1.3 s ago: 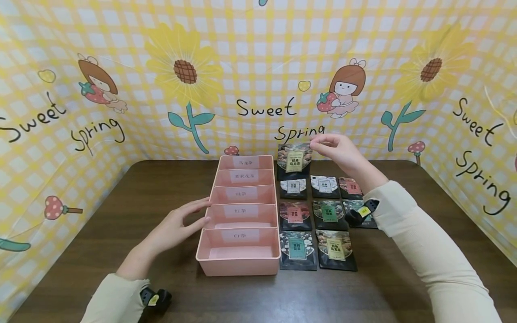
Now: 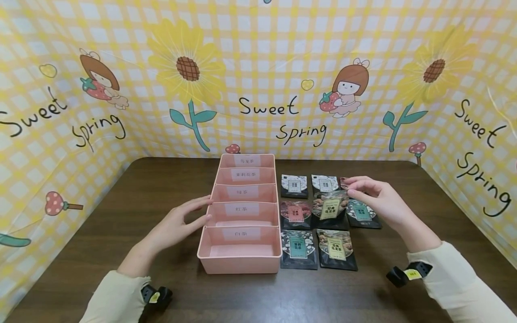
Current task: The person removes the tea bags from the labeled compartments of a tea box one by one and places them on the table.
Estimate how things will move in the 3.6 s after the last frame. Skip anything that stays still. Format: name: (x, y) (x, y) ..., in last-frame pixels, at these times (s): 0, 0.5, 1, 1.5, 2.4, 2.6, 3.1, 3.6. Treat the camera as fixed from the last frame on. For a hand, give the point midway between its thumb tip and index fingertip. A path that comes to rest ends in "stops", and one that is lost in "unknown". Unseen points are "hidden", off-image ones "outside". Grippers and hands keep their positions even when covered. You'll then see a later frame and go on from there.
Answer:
dark tea bag with yellow label: (330, 208) (344, 219) (356, 226) (373, 239) (375, 246) stops
right hand: (336, 191) (350, 203) (363, 210) (378, 221) (374, 229) stops

